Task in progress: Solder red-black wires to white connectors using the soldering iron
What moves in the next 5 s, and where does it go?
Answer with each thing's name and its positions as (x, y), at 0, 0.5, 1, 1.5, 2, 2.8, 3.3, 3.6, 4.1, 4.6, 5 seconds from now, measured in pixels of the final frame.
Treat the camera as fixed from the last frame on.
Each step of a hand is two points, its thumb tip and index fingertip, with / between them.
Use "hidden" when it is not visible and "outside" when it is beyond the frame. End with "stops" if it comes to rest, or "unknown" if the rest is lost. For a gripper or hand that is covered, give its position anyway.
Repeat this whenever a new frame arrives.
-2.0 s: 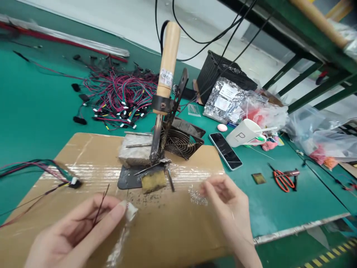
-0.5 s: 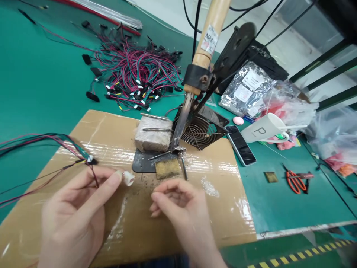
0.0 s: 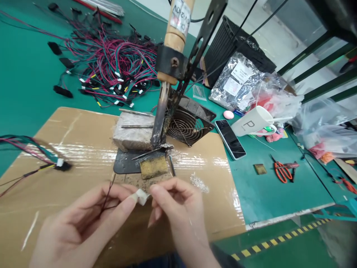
small white connector: (142, 197) (144, 196) (145, 195) (146, 195) (146, 194) (146, 184) (147, 177) (147, 173) (149, 163) (149, 158) (150, 155)
red-black wire pair: (107, 197) (111, 195) (115, 194) (115, 194) (116, 193) (113, 186) (114, 175) (114, 169) (119, 158) (117, 152) (117, 147)
thin silver solder wire: (189, 218) (187, 218) (182, 217) (182, 215) (182, 215) (190, 183) (183, 182) (178, 182) (170, 181) (170, 173) (171, 173)
left hand: (125, 188)/(120, 187) (135, 202)/(127, 209) (144, 195)/(137, 192) (139, 200)/(134, 199) (145, 191)/(140, 191) (140, 184)/(135, 190) unknown
right hand: (148, 185)/(153, 200) (147, 186)/(152, 198) (149, 190)/(147, 201) (150, 190)/(148, 202) (149, 188)/(149, 199) (186, 185)/(182, 164) unknown

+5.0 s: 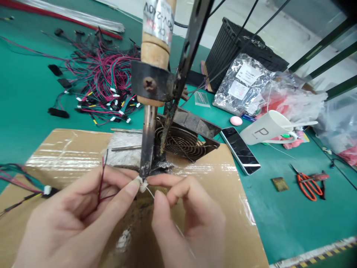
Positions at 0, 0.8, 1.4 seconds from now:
left hand: (139, 185)/(130, 189) (135, 183)/(128, 188) (140, 181)/(134, 177)

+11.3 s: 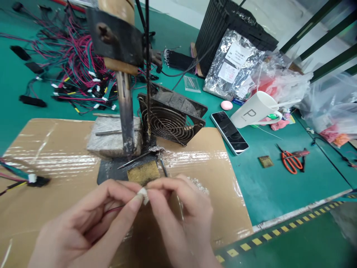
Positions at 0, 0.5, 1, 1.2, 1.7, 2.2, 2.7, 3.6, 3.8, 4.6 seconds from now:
small white connector: (143, 196) (137, 186) (134, 176) (132, 172) (131, 164) stops
red-black wire pair: (113, 209) (102, 201) (99, 190) (98, 186) (95, 176) (92, 176) stops
thin silver solder wire: (181, 213) (170, 191) (158, 201) (157, 198) (153, 191) stops
left hand: (140, 203)/(134, 205) (132, 190)/(127, 195) unknown
right hand: (154, 193)/(149, 191) (175, 193)/(169, 198) (151, 195)/(151, 204) (148, 191)/(149, 199) (144, 182)/(144, 190) (143, 181)/(142, 190) (141, 182)/(140, 189) (141, 182)/(140, 190) (139, 181)/(139, 188) (138, 180)/(138, 188)

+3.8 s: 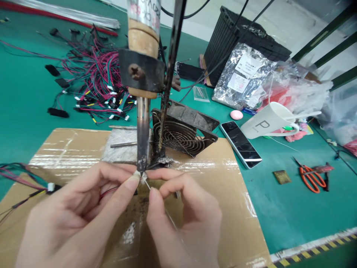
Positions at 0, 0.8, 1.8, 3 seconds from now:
small white connector: (142, 178) (141, 179) (141, 178) (141, 190)
red-black wire pair: (107, 191) (107, 191) (108, 190) (109, 205)
thin silver solder wire: (163, 209) (163, 209) (164, 207) (171, 189)
left hand: (135, 178)/(129, 180) (140, 180)/(132, 186) (140, 181)/(130, 185) (137, 196)/(126, 198)
right hand: (151, 198)/(152, 207) (150, 197)/(152, 207) (151, 193)/(150, 207) (178, 192)/(176, 200)

